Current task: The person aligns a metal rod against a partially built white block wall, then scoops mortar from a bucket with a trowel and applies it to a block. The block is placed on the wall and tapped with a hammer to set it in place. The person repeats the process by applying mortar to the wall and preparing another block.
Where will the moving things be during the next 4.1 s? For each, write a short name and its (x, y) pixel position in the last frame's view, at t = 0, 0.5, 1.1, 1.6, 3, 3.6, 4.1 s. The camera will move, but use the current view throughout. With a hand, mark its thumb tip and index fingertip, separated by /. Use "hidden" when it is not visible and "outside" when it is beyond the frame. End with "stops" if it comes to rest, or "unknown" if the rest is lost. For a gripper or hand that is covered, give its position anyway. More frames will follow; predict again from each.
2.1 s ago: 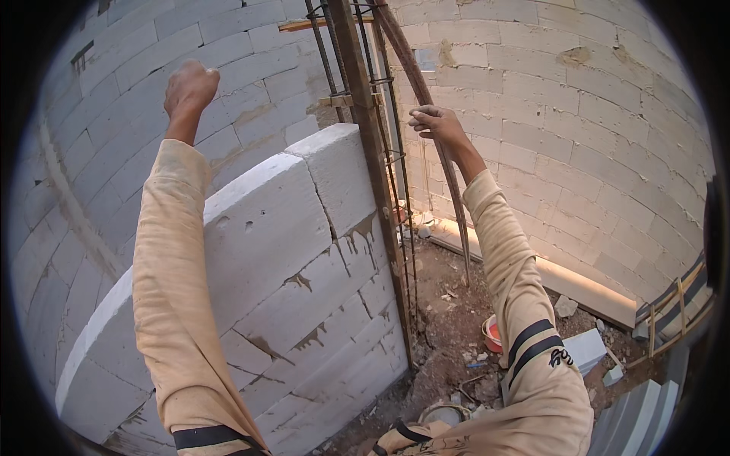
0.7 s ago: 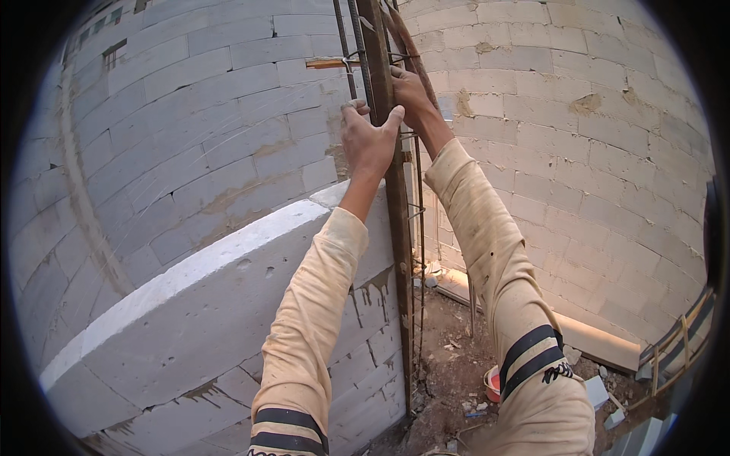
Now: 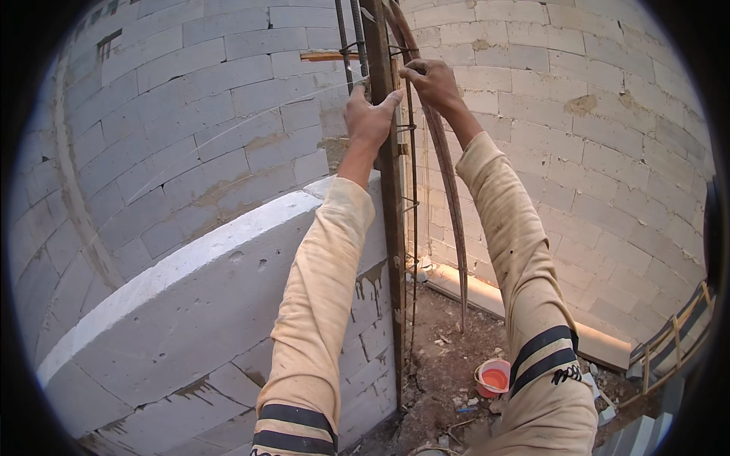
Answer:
thin white string line: (200, 147) (195, 145) (166, 161) (116, 196) (181, 149) (183, 139) (183, 139)
left hand: (399, 96)/(375, 85) (399, 94)/(375, 81) (407, 95)/(382, 77) (412, 98)/(365, 83) (408, 100)/(395, 83) stops
right hand: (403, 70)/(406, 69) (402, 66)/(405, 63) (420, 73)/(422, 71) (380, 48)/(377, 43) (400, 74)/(391, 61) (397, 70)/(389, 59) (395, 57)/(387, 56)

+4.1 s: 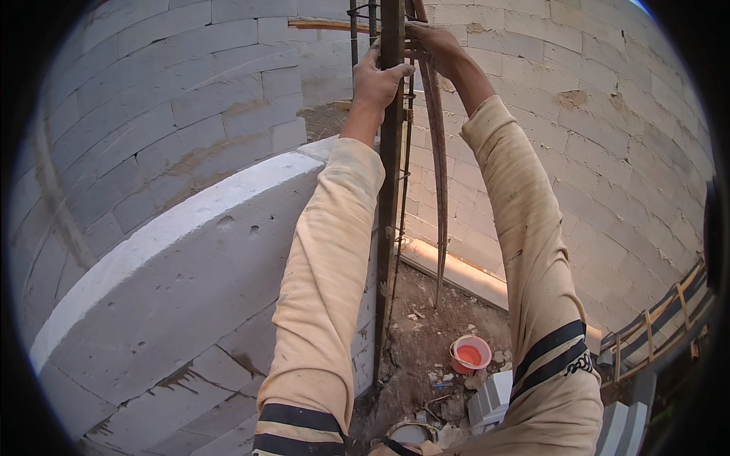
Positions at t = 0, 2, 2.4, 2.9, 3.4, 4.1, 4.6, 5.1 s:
thin white string line: (162, 100) (64, 238) (64, 238) (67, 252) (58, 270) (52, 268) (44, 270) (44, 271)
right hand: (404, 25)/(395, 24) (103, 245)/(94, 241) unknown

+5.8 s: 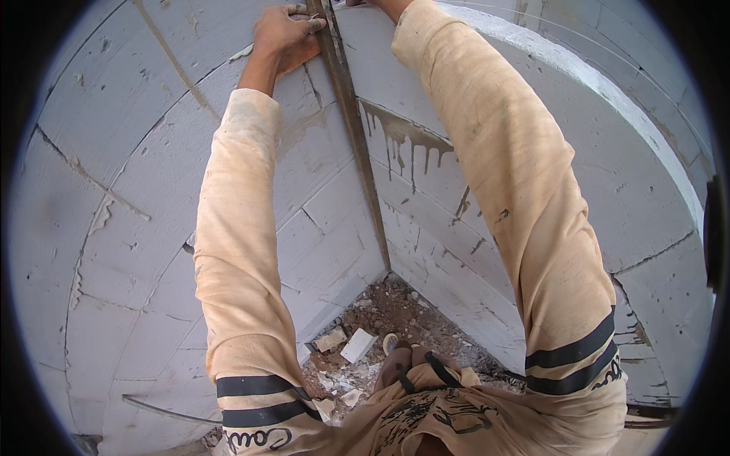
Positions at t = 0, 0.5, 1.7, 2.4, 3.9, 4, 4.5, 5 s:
thin white string line: (593, 42) (620, 77) (632, 83) (630, 53) hidden hidden (635, 25) (637, 44)
left hand: (320, 19)/(314, 16) (329, 26)/(316, 23) outside outside outside outside outside outside

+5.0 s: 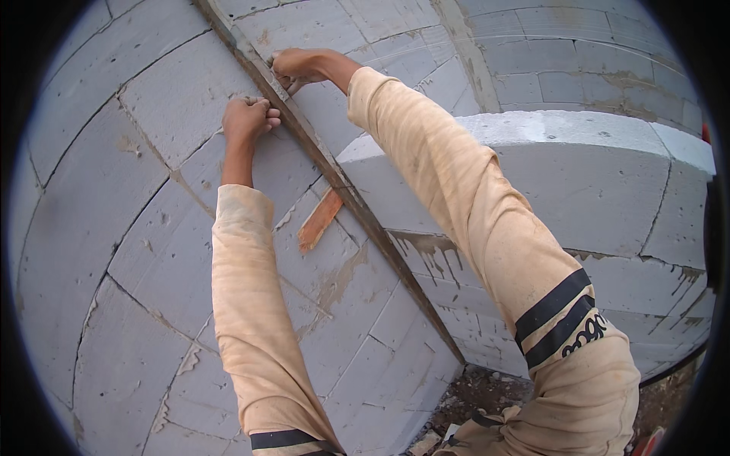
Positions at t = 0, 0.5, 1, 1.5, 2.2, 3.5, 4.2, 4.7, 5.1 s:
thin white string line: (553, 38) (559, 41) (545, 9) outside outside hidden outside outside outside
left hand: (264, 101)/(267, 103) (247, 102)/(242, 101) (244, 108)/(244, 106) (247, 109)/(244, 105) (251, 108)/(245, 104) (267, 77)/(277, 82) (280, 79)/(264, 94) (283, 82)/(258, 91) (281, 79)/(252, 85)
right hand: (281, 78)/(275, 79) (295, 70)/(292, 68) (290, 73)/(285, 71) (287, 72)/(285, 72) (289, 71)/(284, 66) (246, 117)/(250, 122) (298, 37)/(304, 26) (297, 53)/(296, 47) (275, 63)/(277, 68)

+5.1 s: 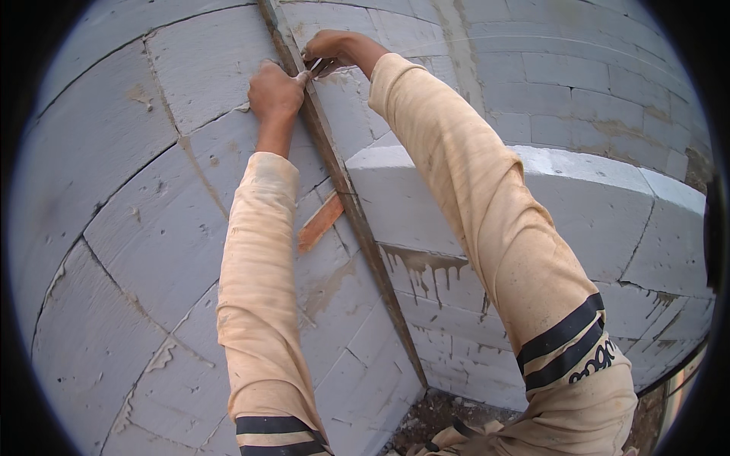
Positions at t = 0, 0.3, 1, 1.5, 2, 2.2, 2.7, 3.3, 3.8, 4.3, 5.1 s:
thin white string line: (547, 36) (545, 45) (565, 47) (561, 46) (591, 41) (591, 41) (591, 41) (591, 41) hidden hidden hidden
left hand: (306, 73)/(275, 72) (307, 77)/(277, 70) (309, 77)/(283, 74) (284, 75)/(279, 77) stops
right hand: (301, 56)/(301, 63) (309, 53)/(306, 59) (296, 60)/(300, 64) (296, 60)/(299, 62) (413, 194)/(410, 150) (446, 317)/(442, 297) (435, 434)/(433, 422) (438, 421)/(438, 409) (455, 425)/(459, 413) (486, 427)/(490, 414) outside

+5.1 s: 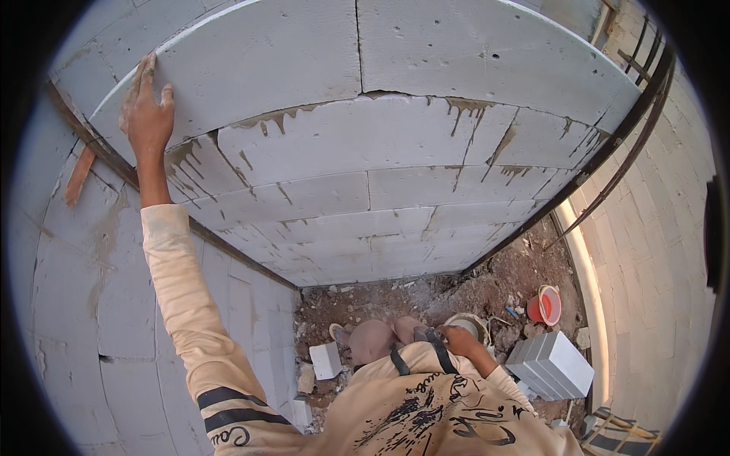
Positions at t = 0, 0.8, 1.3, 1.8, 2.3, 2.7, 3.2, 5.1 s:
left hand: (164, 82)/(152, 54) (379, 345)/(376, 341) (372, 347)/(367, 343) (377, 344)/(369, 342) (391, 324)/(397, 318) (392, 323)/(400, 318) (436, 308)/(442, 308) (328, 386)/(330, 386)
right hand: (439, 341)/(439, 329) (435, 339)/(436, 326) (434, 345)/(434, 333) (442, 363)/(444, 359) (456, 409)/(457, 411) (428, 389)/(433, 391) (392, 414)/(392, 416) (452, 342)/(451, 340)

